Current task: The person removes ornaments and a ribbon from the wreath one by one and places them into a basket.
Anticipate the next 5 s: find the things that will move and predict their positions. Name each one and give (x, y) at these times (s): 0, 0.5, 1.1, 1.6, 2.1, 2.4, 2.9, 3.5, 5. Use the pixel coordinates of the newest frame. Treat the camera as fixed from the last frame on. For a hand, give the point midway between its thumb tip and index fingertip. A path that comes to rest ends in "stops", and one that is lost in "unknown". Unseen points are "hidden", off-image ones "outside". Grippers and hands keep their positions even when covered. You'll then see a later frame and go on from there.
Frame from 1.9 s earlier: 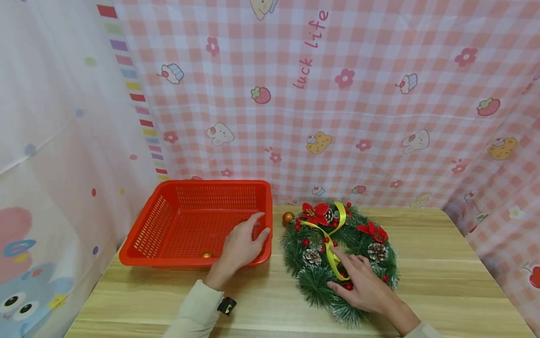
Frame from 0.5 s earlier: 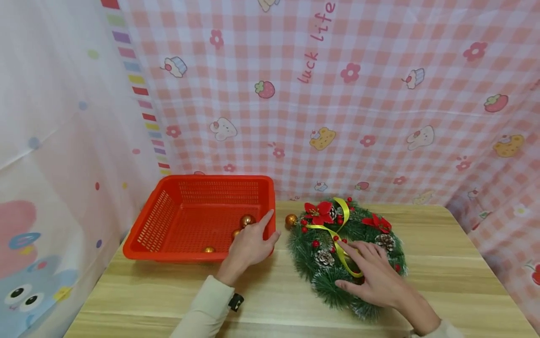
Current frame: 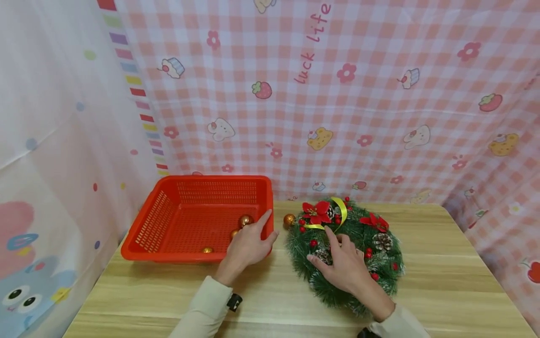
left hand: (273, 217) (273, 217) (274, 217) (274, 217) (274, 218) (273, 217) (274, 217) (273, 218) (306, 243)
right hand: (314, 237) (311, 232) (308, 237) (308, 245) (318, 251) (317, 247) (315, 242) (318, 247) (322, 247)

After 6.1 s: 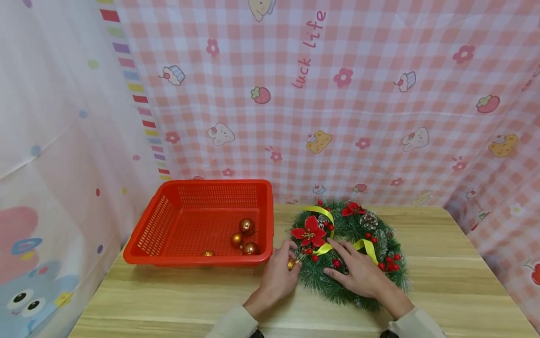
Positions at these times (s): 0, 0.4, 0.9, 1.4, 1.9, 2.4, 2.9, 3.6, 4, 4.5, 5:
small gold ball ornament: (290, 265) (292, 264) (293, 258) (295, 255) (298, 253) (302, 255) (300, 252) (261, 233) (237, 227) (227, 228) (228, 230)
left hand: (297, 251) (299, 248) (301, 243) (303, 239) (307, 237) (314, 241) (313, 237) (277, 217) (254, 211) (241, 214) (241, 215)

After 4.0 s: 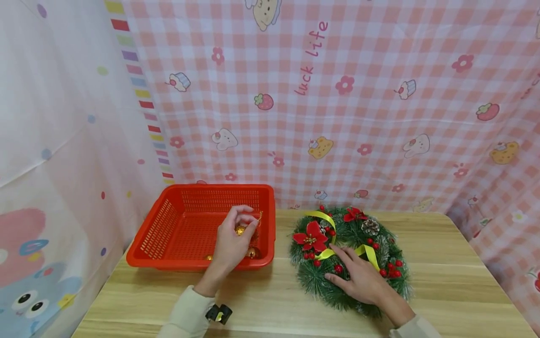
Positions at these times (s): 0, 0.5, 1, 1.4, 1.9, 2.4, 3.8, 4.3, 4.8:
small gold ball ornament: (240, 230) (229, 232) (230, 233) (225, 244) (219, 258) stops
left hand: (256, 214) (243, 218) (243, 219) (244, 218) (265, 220) (275, 227) (275, 227) (276, 227) (297, 233)
right hand: (323, 254) (322, 254) (323, 254) (322, 255) (322, 255) (323, 254) (383, 232) (379, 235) (377, 235)

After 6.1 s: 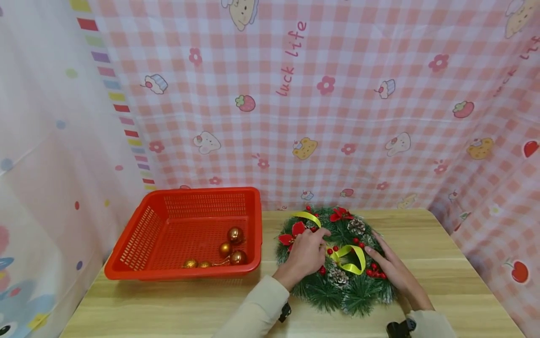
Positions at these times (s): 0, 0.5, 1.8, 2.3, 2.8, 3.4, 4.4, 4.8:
yellow satin ribbon: (332, 253) (327, 238) (276, 219) (227, 200) (215, 228) (229, 236) (219, 242) (224, 241)
left hand: (324, 236) (322, 227) (215, 170) (146, 167) (149, 190) (203, 208) (267, 214) (263, 213)

